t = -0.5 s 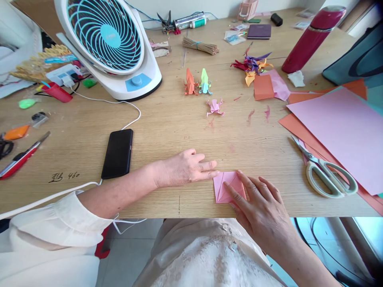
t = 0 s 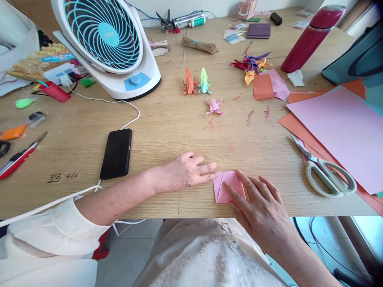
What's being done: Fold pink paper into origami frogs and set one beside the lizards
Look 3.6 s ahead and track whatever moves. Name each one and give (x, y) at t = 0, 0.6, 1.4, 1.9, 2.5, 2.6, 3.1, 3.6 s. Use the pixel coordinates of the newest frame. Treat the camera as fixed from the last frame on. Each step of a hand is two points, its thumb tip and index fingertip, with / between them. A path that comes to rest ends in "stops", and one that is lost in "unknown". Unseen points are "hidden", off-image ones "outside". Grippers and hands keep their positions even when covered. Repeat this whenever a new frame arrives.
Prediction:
folded pink origami paper: (229, 187) (229, 188) (231, 191) (236, 195) (244, 176) (246, 173) (255, 154) (244, 136)
left hand: (201, 174)/(218, 178) (198, 175)/(213, 177) (230, 175)/(227, 176) (267, 160)/(268, 155) (281, 102)/(275, 99) (291, 101)/(288, 101) (265, 121)/(259, 129) (239, 126)/(233, 132)
right hand: (235, 200)/(226, 185) (234, 200)/(227, 185) (239, 203)/(233, 186) (239, 184)/(241, 174) (236, 186)/(235, 183) (237, 187)/(241, 188) (263, 142)/(271, 142) (247, 122)/(248, 130)

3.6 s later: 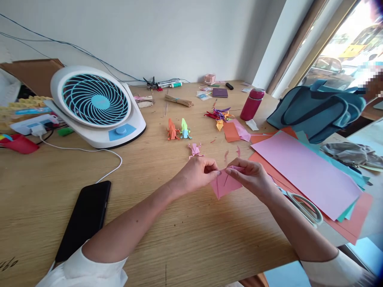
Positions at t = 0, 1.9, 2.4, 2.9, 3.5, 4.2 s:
folded pink origami paper: (226, 183) (225, 184) (226, 181) (228, 184) (226, 179) (224, 168)
right hand: (225, 171)/(228, 175) (231, 169)/(237, 178) (233, 166)/(234, 175) (233, 168)/(237, 176) (236, 164)/(233, 174) (233, 166)/(236, 177)

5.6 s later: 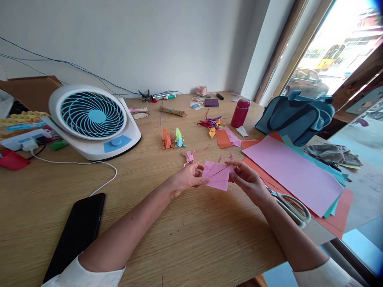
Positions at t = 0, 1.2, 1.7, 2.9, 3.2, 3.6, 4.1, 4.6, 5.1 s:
folded pink origami paper: (217, 175) (228, 217) (229, 219) (227, 215) (227, 216) (226, 215) (225, 215) (229, 217) (229, 215)
left hand: (216, 180)/(207, 171) (224, 229)/(219, 207) (222, 235)/(224, 233) (221, 226)/(219, 229) (219, 223)/(220, 228) (217, 221)/(218, 227) (216, 227)/(221, 233) (215, 228)/(220, 233) (216, 232)/(220, 232)
right hand: (230, 173)/(225, 164) (240, 240)/(231, 234) (238, 239)/(231, 235) (236, 222)/(239, 228) (235, 221)/(239, 227) (234, 220)/(239, 224) (238, 217)/(235, 221) (250, 244)/(236, 234) (248, 246)/(235, 232)

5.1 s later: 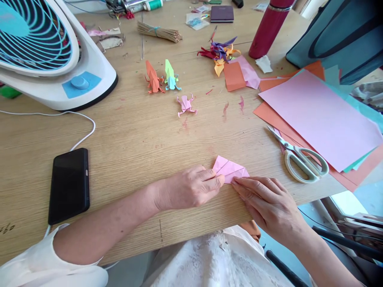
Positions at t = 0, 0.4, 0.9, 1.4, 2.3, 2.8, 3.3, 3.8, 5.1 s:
folded pink origami paper: (229, 171) (228, 171) (229, 171) (230, 171) (229, 171) (229, 171) (228, 171) (227, 172) (220, 178)
left hand: (212, 186)/(217, 186) (214, 187)/(223, 185) (214, 187)/(225, 185) (217, 187)/(226, 186) (213, 187)/(223, 186) (220, 187)/(232, 186) (207, 187)/(217, 186) (204, 188)/(207, 190) (204, 185)/(222, 187)
right hand: (246, 198)/(233, 186) (252, 195)/(237, 183) (254, 199)/(238, 185) (253, 197)/(236, 188) (254, 200)/(239, 192) (252, 197)/(236, 191) (252, 194)/(236, 187) (253, 194)/(233, 186) (244, 191)/(231, 178)

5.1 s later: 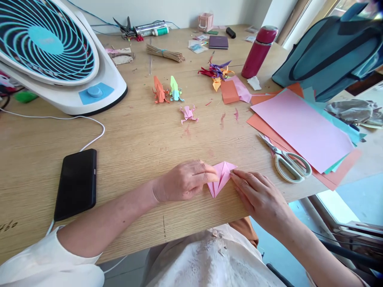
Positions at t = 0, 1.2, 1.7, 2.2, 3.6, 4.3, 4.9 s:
folded pink origami paper: (220, 176) (220, 195) (222, 193) (222, 191) (220, 188) (219, 187) (222, 190)
left hand: (205, 181)/(221, 183) (218, 221)/(223, 206) (219, 207)/(219, 207) (220, 203)/(218, 205) (220, 193)/(225, 195) (215, 209)/(229, 203) (215, 209)/(231, 203)
right hand: (241, 189)/(229, 177) (233, 223)/(230, 207) (237, 214)/(231, 208) (237, 210)/(232, 208) (234, 200)/(230, 200) (236, 198)/(231, 200) (250, 218)/(235, 206)

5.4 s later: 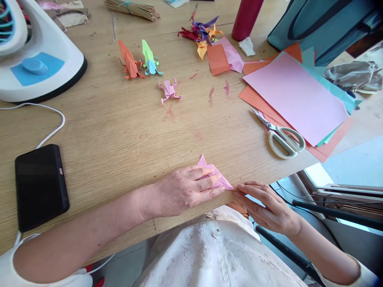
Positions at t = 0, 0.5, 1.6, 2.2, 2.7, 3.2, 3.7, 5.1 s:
folded pink origami paper: (212, 175) (213, 175) (213, 175) (216, 178) (221, 182) (220, 182) (215, 182) (216, 180)
left hand: (207, 192)/(224, 190) (208, 196)/(227, 190) (205, 196)/(223, 188) (217, 188)/(217, 187) (223, 181)/(216, 182) (222, 185)/(212, 179) (205, 183)/(208, 179) (210, 178)/(207, 176)
right hand: (246, 202)/(234, 196) (240, 202)/(233, 193) (238, 202)/(231, 191) (238, 199)/(231, 194) (242, 200)/(230, 197) (239, 201)/(230, 196) (241, 201)/(228, 196) (241, 205)/(230, 195)

